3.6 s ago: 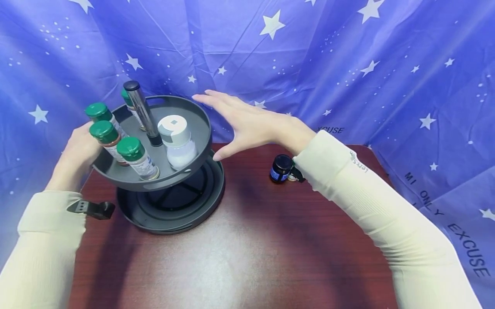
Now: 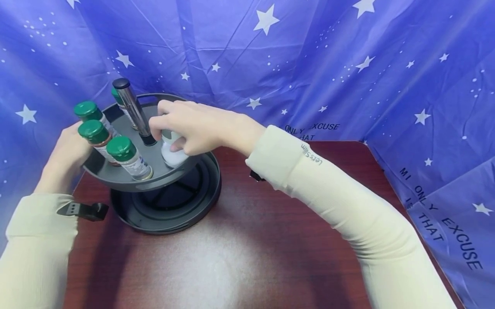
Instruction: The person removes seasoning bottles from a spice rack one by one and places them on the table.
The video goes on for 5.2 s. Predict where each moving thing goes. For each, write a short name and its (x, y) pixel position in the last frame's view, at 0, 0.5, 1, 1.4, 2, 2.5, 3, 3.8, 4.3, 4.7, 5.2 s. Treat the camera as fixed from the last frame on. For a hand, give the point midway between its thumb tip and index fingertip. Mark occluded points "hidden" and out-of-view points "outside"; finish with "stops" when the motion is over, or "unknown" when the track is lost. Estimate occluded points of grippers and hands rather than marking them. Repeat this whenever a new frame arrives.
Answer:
white shaker jar with pale lid: (173, 149) (184, 128) (199, 127) (219, 124) (244, 123) (261, 121) (276, 117) (301, 113) (312, 113) (318, 123) (318, 138)
right hand: (171, 144) (180, 120) (197, 117) (218, 114) (244, 113) (262, 110) (279, 108) (303, 103) (316, 104) (323, 116) (322, 130)

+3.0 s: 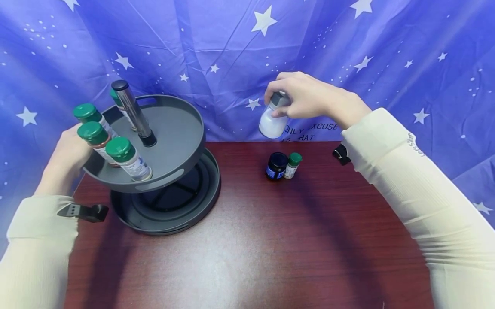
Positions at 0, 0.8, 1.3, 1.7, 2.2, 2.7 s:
white shaker jar with pale lid: (274, 118) (299, 113) (311, 114) (316, 123) (317, 138) (315, 148)
right hand: (277, 108) (301, 103) (314, 104) (321, 116) (320, 130) (319, 142)

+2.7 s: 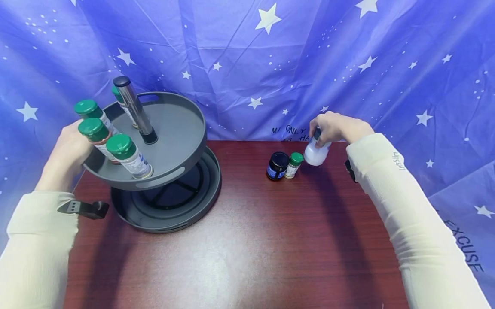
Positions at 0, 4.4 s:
white shaker jar with pale lid: (317, 149) (305, 171)
right hand: (321, 142) (297, 130)

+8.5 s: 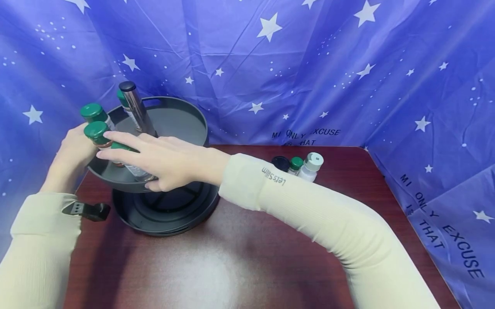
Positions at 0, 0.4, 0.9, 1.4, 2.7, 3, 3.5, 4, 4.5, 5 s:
green-capped spice bottle with white label: (131, 164) (131, 164) (127, 157) (127, 152) (173, 131) (184, 122) (208, 107) (227, 109) (238, 117) (246, 128)

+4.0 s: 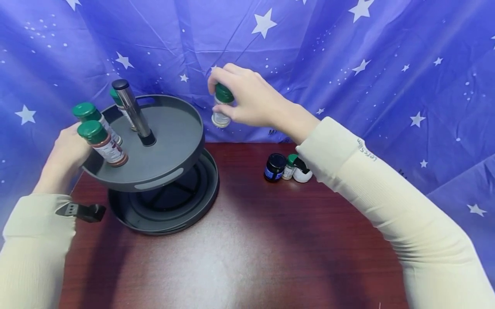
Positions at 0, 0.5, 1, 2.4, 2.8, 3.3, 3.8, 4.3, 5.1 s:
green-capped spice bottle with white label: (223, 106) (233, 115) (242, 126) (267, 140) (271, 149) (279, 161) (281, 167) (278, 175) (275, 181)
right hand: (219, 100) (232, 109) (241, 121) (272, 138) (277, 146) (287, 156) (289, 163) (288, 173) (283, 178)

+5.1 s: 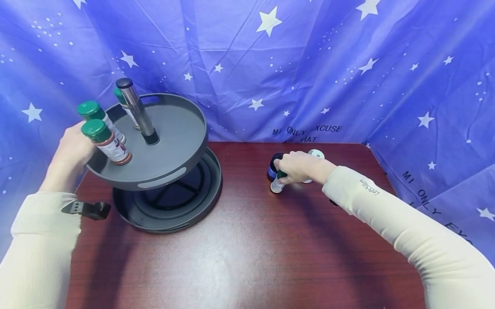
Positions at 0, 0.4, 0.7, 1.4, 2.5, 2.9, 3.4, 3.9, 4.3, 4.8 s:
right hand: (287, 178) (286, 175) (285, 174) (282, 174) (262, 139) (244, 126) (214, 130) (185, 156) (163, 172) (145, 179)

